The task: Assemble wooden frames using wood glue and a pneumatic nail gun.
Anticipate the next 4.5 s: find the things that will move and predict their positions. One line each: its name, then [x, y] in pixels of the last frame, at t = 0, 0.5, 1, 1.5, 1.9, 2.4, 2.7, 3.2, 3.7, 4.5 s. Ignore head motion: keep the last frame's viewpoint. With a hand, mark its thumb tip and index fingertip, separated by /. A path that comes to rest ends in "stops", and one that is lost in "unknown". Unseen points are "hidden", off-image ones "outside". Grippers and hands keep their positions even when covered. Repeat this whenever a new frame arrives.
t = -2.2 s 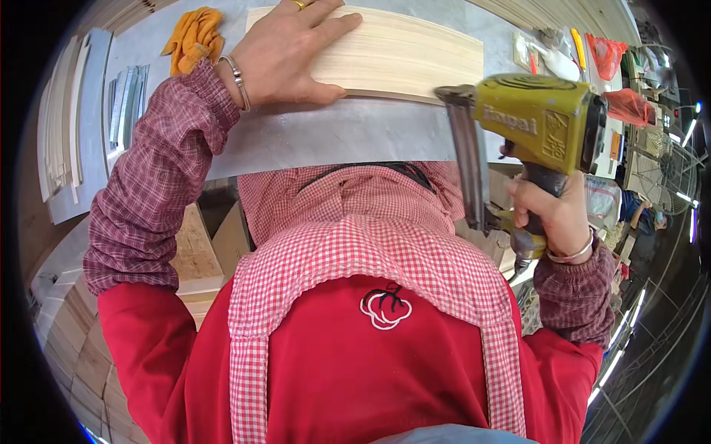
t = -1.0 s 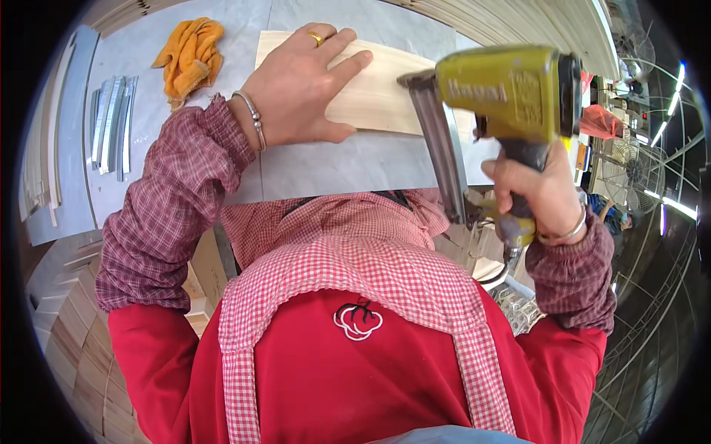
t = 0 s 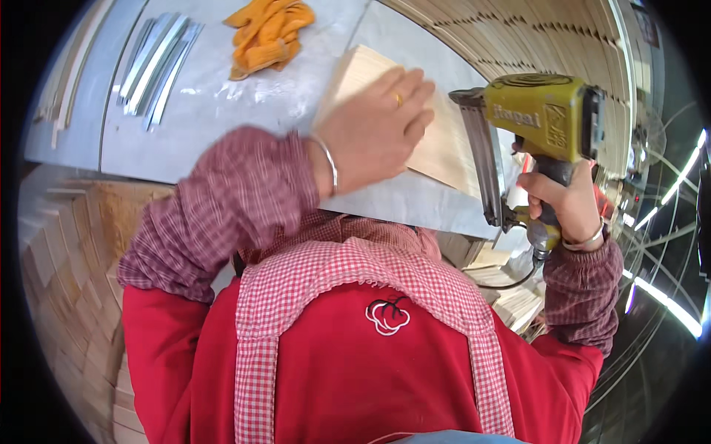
yellow-green pneumatic nail gun: [537, 144] [526, 161] [518, 136] [513, 130] [480, 130] [480, 128] [477, 129] [462, 134] [582, 142] [587, 204]
left hand: [401, 151]/[428, 107] [442, 189]/[459, 169] unknown
right hand: [524, 173]/[521, 160] [534, 172]/[533, 152] [536, 170]/[541, 154] [533, 170]/[539, 153] [520, 189]/[516, 142] [517, 192]/[518, 141] [513, 199]/[513, 149] [500, 191]/[491, 141] [572, 170]/[574, 174] [563, 203]/[575, 215]

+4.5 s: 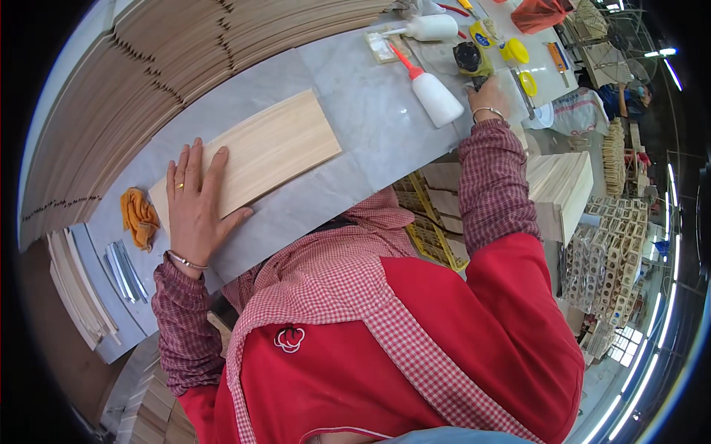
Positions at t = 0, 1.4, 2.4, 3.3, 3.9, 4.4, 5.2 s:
yellow-green pneumatic nail gun: [478, 69] hidden hidden [433, 92] stops
shallow wooden box with bottom: [250, 158] [150, 310] [223, 385] hidden hidden hidden hidden
grooved wooden strip that folds into a frame: hidden hidden hidden hidden outside hidden [233, 158]
left hand: [249, 203]/[226, 146] [225, 344]/[206, 352] [251, 368]/[245, 369] unknown
right hand: [466, 91]/[489, 87] [183, 324]/[169, 310] [249, 290]/[240, 283] [331, 165]/[312, 156] outside outside [407, 88]/[395, 86]

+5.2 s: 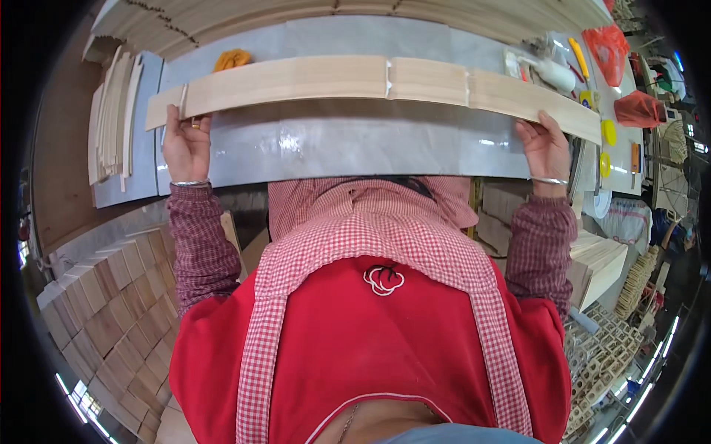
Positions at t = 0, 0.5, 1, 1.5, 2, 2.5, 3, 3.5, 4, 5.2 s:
yellow-green pneumatic nail gun: [562, 135] [562, 135] [562, 135] [562, 135] [562, 135] [562, 135] [562, 135] [562, 135] [586, 134] [568, 73]
grooved wooden strip that folds into a frame: [372, 79] [369, 112] [370, 102] [349, 89] [345, 96] [354, 96] [355, 95] [354, 94] [365, 94] [351, 99]
left hand: [169, 110]/[185, 100] [202, 132]/[209, 126] [210, 130]/[213, 125] [262, 117]/[259, 112] [276, 117]/[262, 81] [289, 122]/[279, 74] [296, 125]/[285, 75] [298, 123]/[287, 74] [304, 112]/[297, 71] [293, 125]/[283, 80]
right hand: [542, 116]/[533, 108] [514, 115]/[509, 113] [476, 94]/[484, 81] [423, 84]/[417, 37] [395, 111]/[378, 62] [387, 120]/[373, 71] [389, 120]/[376, 70] [393, 117]/[378, 69] [610, 213]/[615, 200] [576, 112]/[573, 96]

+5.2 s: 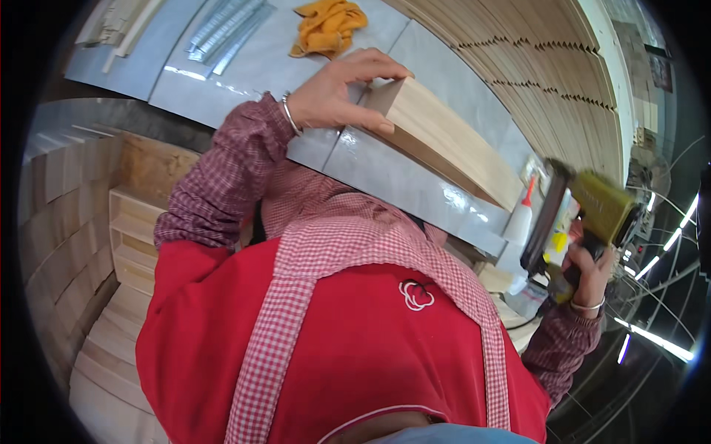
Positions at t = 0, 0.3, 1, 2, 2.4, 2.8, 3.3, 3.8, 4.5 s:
yellow-green pneumatic nail gun: [583, 222] [570, 179] [562, 173] [557, 186] [559, 189] [580, 197] [586, 246] [557, 241] [562, 237]
grooved wooden strip that folds into a frame: [444, 144] [452, 153] [464, 165] [457, 151] [453, 149] [458, 145] [457, 125] [455, 131] [453, 133]
white glue bottle with red nozzle: [519, 220] [519, 220] [519, 220] [519, 220] [519, 220] [519, 220] [519, 220] [519, 220] [541, 232]
left hand: [386, 132]/[407, 85] [400, 147]/[429, 99] [415, 163]/[450, 116] [417, 145]/[452, 99] [418, 145]/[450, 98] [422, 137]/[451, 89] [420, 77]/[405, 68] [396, 86]/[383, 87] [363, 98]/[367, 85]
right hand: [575, 249]/[577, 237] [553, 222]/[557, 220] [542, 223]/[545, 212] [532, 250]/[534, 210] [536, 248]/[531, 211] [557, 244]/[558, 221] [573, 255]/[576, 258] [541, 247]/[548, 256] [518, 236]/[531, 238]

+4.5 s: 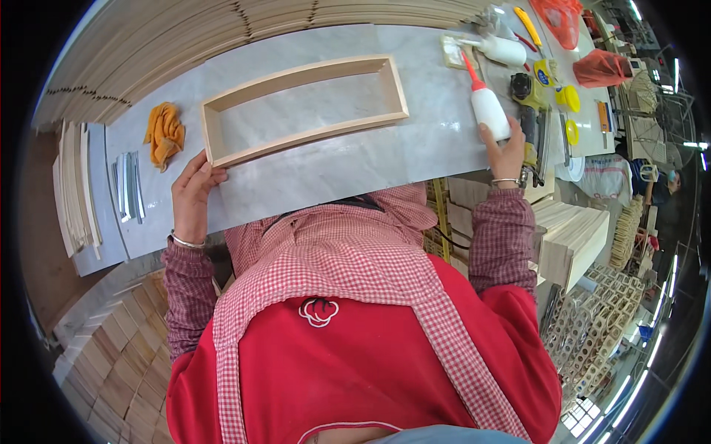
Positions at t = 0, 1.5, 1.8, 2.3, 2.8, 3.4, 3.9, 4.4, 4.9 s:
white glue bottle with red nozzle: [489, 109] [283, 97] [274, 79] [278, 46] [352, 37] [461, 57] [481, 74] [492, 123] [320, 110]
left hand: [207, 167]/[212, 150] [208, 172]/[204, 158] [208, 172]/[204, 158] [209, 174]/[205, 159] [208, 176]/[204, 160] [203, 176]/[201, 162] [200, 176]/[198, 161] [200, 173]/[197, 158] [208, 172]/[204, 158]
right hand: [483, 128]/[503, 119] [308, 80]/[321, 40] [299, 62]/[314, 20] [298, 26]/outside [381, 24]/outside [484, 55]/[498, 36] [501, 73]/[513, 57] [511, 125]/[526, 103] [354, 93]/[368, 53]

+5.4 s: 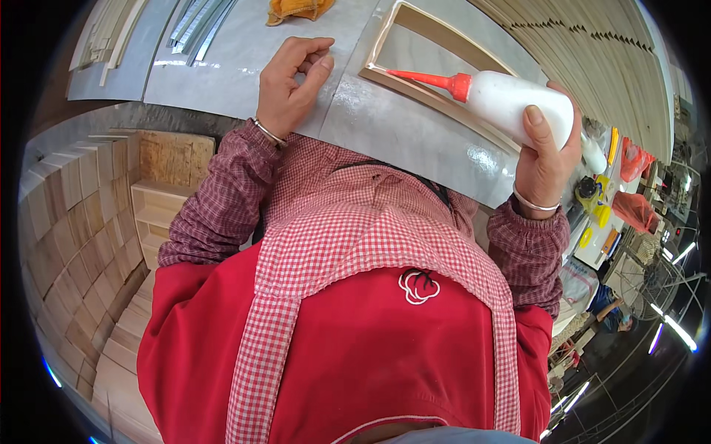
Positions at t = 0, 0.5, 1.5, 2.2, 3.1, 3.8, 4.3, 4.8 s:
white glue bottle with red nozzle: [511, 107] [558, 179] [572, 207] [558, 197] stops
thin rectangular wooden panel: hidden hidden hidden [545, 316] [516, 171] [499, 91] [503, 100] [496, 103]
right hand: [531, 109]/[549, 85] [565, 182]/[585, 167] [575, 216]/[571, 216] [557, 312]/[560, 331] [562, 208]/[529, 181] [511, 168]/[518, 154] [513, 169]/[523, 157] [508, 171]/[519, 163]

